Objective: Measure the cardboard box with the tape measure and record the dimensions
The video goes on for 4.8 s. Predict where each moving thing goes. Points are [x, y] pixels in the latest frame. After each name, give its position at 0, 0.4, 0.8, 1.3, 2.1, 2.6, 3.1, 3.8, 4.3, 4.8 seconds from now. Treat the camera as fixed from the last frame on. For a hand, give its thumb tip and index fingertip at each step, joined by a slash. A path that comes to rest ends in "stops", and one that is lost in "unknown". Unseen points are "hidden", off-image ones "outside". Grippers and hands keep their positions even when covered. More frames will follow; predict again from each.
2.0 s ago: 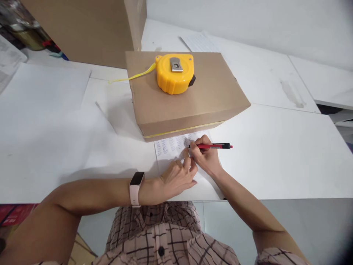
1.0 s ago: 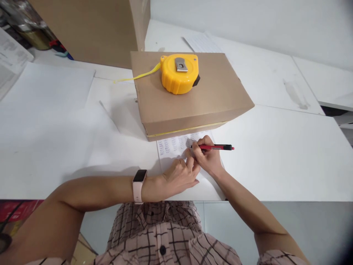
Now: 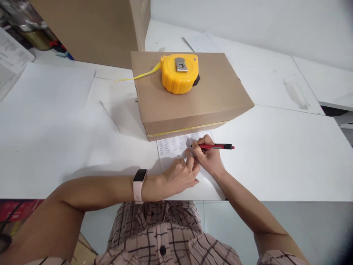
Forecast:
yellow tape measure: [180, 74] [180, 74] [180, 74] [180, 74] [180, 74] [180, 74] [180, 68] [230, 149] [147, 74] [99, 61]
red and black pen: [213, 146] [214, 146] [214, 145] [214, 145] [221, 144] [211, 155] [201, 152] stops
left hand: [196, 177]/[194, 159] [197, 178]/[194, 159] [196, 178]/[194, 160] [196, 178]/[194, 160] [197, 179]/[192, 160] [209, 157]/[204, 152] [186, 87]/[184, 62] [248, 172]/[237, 105] [163, 84]/[138, 31] [100, 49]/[95, 45]
right hand: [194, 143]/[201, 149] [195, 142]/[202, 149] [195, 142]/[202, 149] [195, 142]/[202, 148] [201, 140]/[207, 146] [218, 149]/[208, 140] [215, 145]/[208, 140] [306, 136]/[251, 130] [282, 69]/[289, 79] [227, 72]/[224, 75]

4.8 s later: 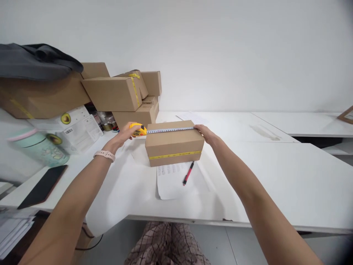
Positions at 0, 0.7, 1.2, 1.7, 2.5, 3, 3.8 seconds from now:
yellow tape measure: [138, 130] [140, 130] [183, 198] [188, 179] [177, 194] [144, 152] [176, 161]
cardboard box with yellow tape stripe: [174, 143] [174, 143] [174, 143] [174, 143] [174, 143] [176, 141] [176, 125]
left hand: [141, 127]/[138, 126] [144, 127]/[140, 124] [187, 191]/[190, 182] [186, 163]/[192, 170] [183, 190]/[180, 181] [148, 146]/[146, 144] [183, 153]/[178, 154]
right hand: [194, 127]/[194, 129] [195, 128]/[199, 131] [176, 116]/[181, 119] [183, 121]/[180, 127] [213, 117]/[202, 121] [203, 127]/[199, 124] [189, 107]/[187, 114]

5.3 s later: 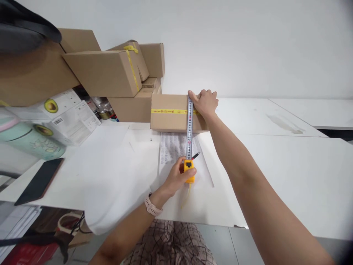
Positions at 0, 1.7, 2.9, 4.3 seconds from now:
yellow tape measure: [189, 171] [150, 129] [179, 132] [179, 132]
red and black pen: [191, 160] [192, 159] [194, 160] [206, 198]
cardboard box with yellow tape stripe: [178, 113] [186, 137] stops
paper sheet with handwritten numbers: [184, 160] [184, 160] [186, 162] [194, 198]
left hand: [198, 169]/[191, 163] [167, 142]/[141, 109] [189, 169]/[184, 151] [206, 234]/[200, 198]
right hand: [189, 90]/[197, 97] [196, 162]/[188, 159] [198, 162]/[194, 162] [211, 194]/[210, 200]

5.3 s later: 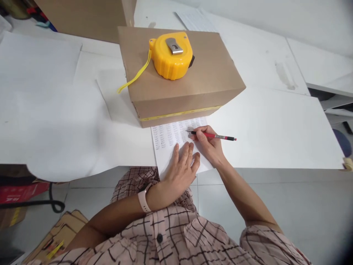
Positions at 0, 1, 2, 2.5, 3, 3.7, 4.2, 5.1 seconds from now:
red and black pen: [213, 135] [216, 140] [218, 137] [218, 136] [219, 136] [220, 135] [220, 135] [196, 133]
left hand: [195, 173]/[197, 153] [195, 167]/[198, 153] [195, 168]/[199, 153] [194, 167]/[198, 152] [195, 167]/[198, 152] [194, 167]/[198, 152] [194, 168]/[199, 152] [200, 152]/[204, 135]
right hand: [197, 131]/[196, 133] [193, 134]/[201, 141] [195, 134]/[202, 140] [196, 134]/[202, 139] [197, 132]/[202, 138] [198, 132]/[203, 138] [198, 132]/[204, 138] [213, 128]/[208, 120]

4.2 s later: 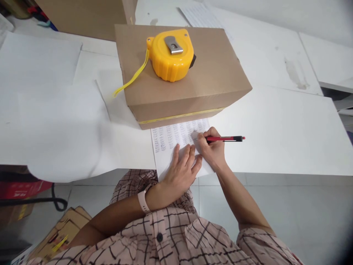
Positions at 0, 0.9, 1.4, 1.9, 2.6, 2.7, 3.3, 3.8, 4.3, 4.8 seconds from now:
yellow tape measure: [172, 55] [172, 55] [166, 55] [172, 47] [180, 47] [141, 36] [80, 56] [79, 52] [120, 129] [171, 145]
red and black pen: [222, 138] [197, 135] stops
left hand: [195, 171]/[199, 155] [199, 161]/[204, 142] [166, 75]/[149, 12] [194, 56]/[175, 19] unknown
right hand: [199, 135]/[205, 141] [216, 130]/[210, 122] [216, 128]/[210, 122] [227, 130]/[221, 124] outside/[238, 32] outside/[260, 21] [224, 45]/[218, 56] [221, 51]/[229, 63] [250, 1]/[249, 18] [173, 130]/[175, 121]

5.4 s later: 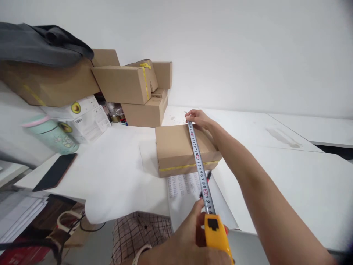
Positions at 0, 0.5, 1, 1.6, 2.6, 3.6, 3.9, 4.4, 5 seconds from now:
yellow tape measure: [217, 237] [224, 210] [154, 184] [157, 136] [187, 184] [170, 197] [174, 207] [177, 191] [176, 168]
cardboard box with yellow tape stripe: [186, 149] [186, 149] [186, 149] [189, 134] [185, 128] [186, 143] [185, 139] stops
left hand: [233, 264]/[219, 215] [231, 208]/[218, 187] [161, 186]/[149, 170] [162, 131]/[157, 129] [191, 187]/[187, 174] [177, 209]/[168, 182] [179, 219]/[175, 191] [182, 204]/[174, 174] [176, 174]/[179, 161]
right hand: [187, 120]/[189, 119] [188, 125]/[190, 126] [234, 123]/[222, 132] [204, 113]/[206, 121] [192, 105]/[196, 115] [192, 126]/[195, 125] [225, 132]/[203, 131] [200, 172]/[200, 181] [212, 184]/[208, 183]

